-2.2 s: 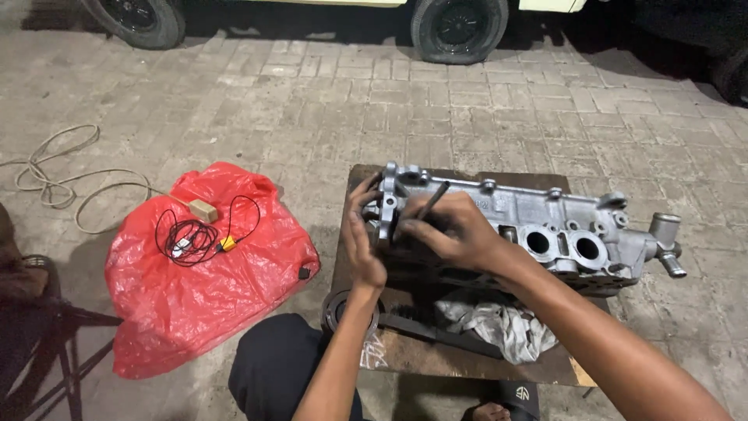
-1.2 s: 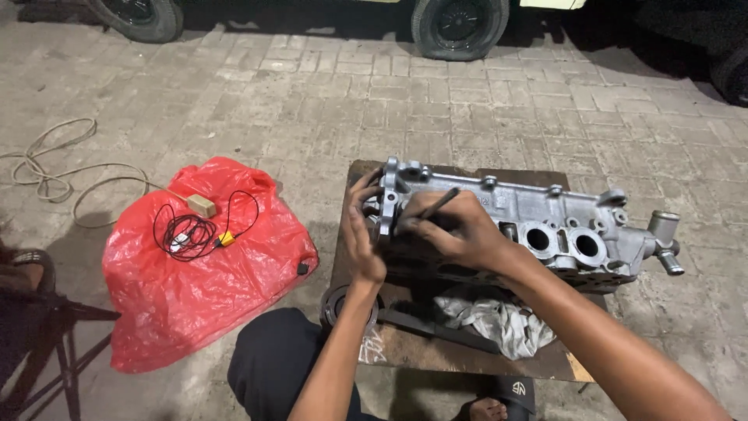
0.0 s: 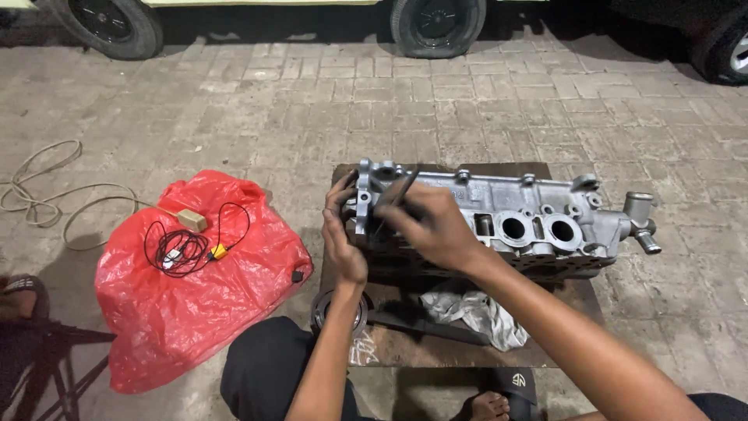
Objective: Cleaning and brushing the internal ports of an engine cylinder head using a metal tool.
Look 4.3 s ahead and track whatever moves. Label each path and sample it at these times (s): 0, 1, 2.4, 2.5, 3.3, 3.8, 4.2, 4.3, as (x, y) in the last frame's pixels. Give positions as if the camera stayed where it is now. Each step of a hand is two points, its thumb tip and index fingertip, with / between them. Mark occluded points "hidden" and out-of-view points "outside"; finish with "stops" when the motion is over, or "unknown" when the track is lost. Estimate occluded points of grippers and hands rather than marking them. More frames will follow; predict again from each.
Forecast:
thin metal rod brush tool: (396, 202) (417, 202) (418, 200) (413, 192) (385, 205) (399, 208) (396, 210) (399, 214)
right hand: (372, 206)/(378, 212) (398, 199)/(392, 214) (393, 177)/(388, 197) (394, 154)/(378, 179) (369, 231)/(367, 220) (375, 223)/(383, 228) (372, 223)/(381, 227) (373, 229)/(383, 233)

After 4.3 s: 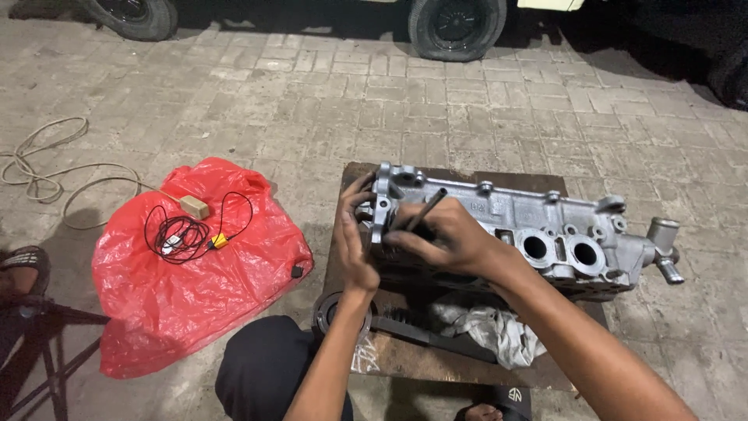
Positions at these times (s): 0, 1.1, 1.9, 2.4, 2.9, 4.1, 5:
thin metal rod brush tool: (415, 221) (428, 212) (417, 221) (423, 228) (435, 186) (419, 208) (419, 211)
right hand: (388, 234)/(397, 239) (384, 210)/(408, 233) (378, 226)/(408, 247) (382, 232)/(407, 249) (397, 185)/(412, 220) (385, 202)/(407, 234) (391, 201)/(405, 233)

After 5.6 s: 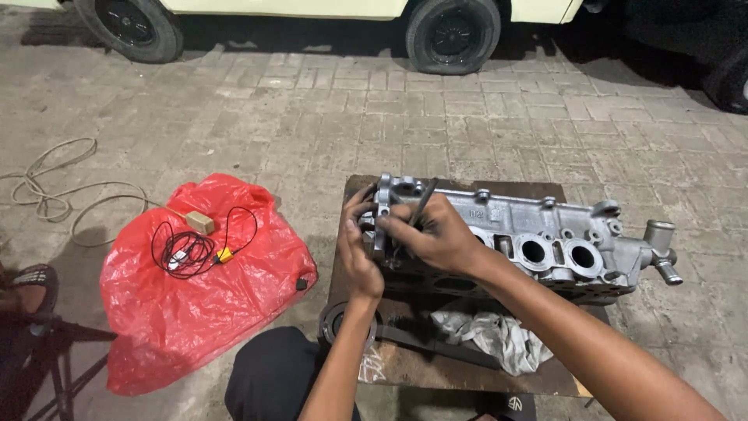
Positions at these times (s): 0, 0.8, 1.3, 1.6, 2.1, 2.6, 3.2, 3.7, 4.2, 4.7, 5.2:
right hand: (381, 221)/(402, 247) (380, 208)/(399, 241) (380, 203)/(396, 238) (379, 212)/(397, 236) (383, 199)/(400, 233) (378, 210)/(397, 239) (380, 211)/(397, 240) (383, 199)/(395, 233) (378, 222)/(400, 247) (378, 222)/(401, 250) (385, 198)/(404, 235)

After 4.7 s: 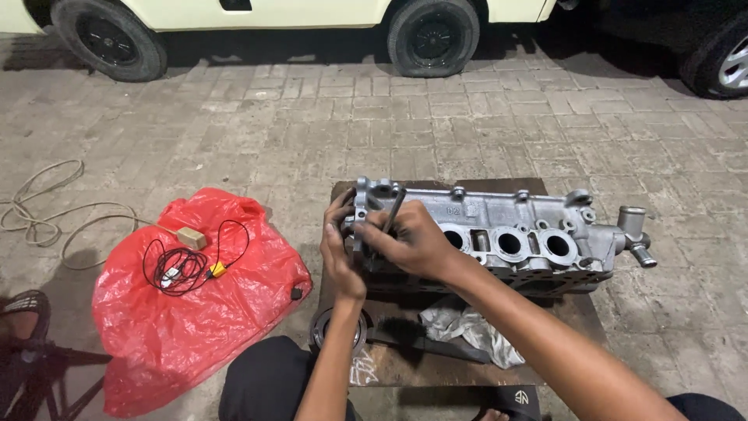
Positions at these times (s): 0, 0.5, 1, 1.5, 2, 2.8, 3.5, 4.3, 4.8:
thin metal rod brush tool: (387, 227) (388, 219) (386, 225) (389, 220) (418, 191) (425, 183) (411, 211) (418, 208) (389, 224)
right hand: (356, 225)/(381, 252) (362, 201)/(383, 237) (353, 227)/(380, 254) (354, 202)/(383, 239) (395, 172)/(389, 212) (386, 196)/(386, 210) (387, 232)/(383, 231) (396, 208)/(391, 232) (371, 238)/(372, 241)

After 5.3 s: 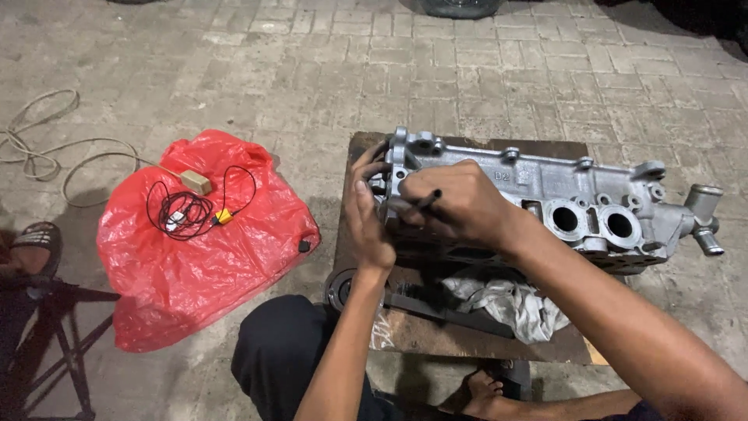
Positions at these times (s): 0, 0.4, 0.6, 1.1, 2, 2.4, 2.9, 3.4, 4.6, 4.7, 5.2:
thin metal rod brush tool: (416, 208) (415, 216) (416, 230) (418, 228) (464, 184) (475, 157) (477, 147) (453, 162) (444, 182) (445, 186) (445, 196)
right hand: (404, 216)/(397, 196) (400, 215)/(411, 216) (407, 234)/(403, 227) (400, 232)/(406, 227) (434, 184)/(437, 198) (449, 153)/(429, 179) (454, 153)/(437, 168) (435, 181)/(448, 150) (414, 195)/(421, 183) (414, 196)/(420, 190) (421, 202)/(421, 193)

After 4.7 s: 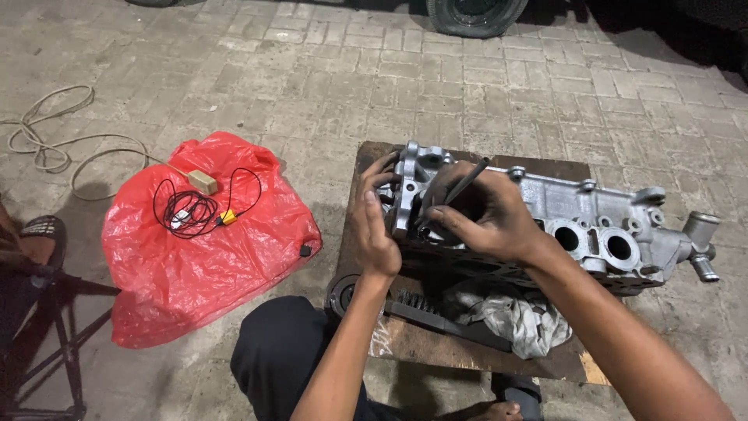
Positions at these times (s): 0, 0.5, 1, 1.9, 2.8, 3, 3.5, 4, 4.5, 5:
thin metal rod brush tool: (450, 198) (449, 207) (447, 203) (444, 204) (446, 197) (444, 200) (434, 202) (464, 165) (443, 201) (441, 209)
right hand: (420, 206)/(426, 200) (426, 212)/(427, 203) (428, 204)/(429, 198) (429, 207)/(428, 203) (431, 197)/(429, 191) (428, 205)/(422, 195) (422, 207)/(411, 191) (447, 169)/(446, 158) (424, 210)/(426, 196) (422, 213)/(423, 206)

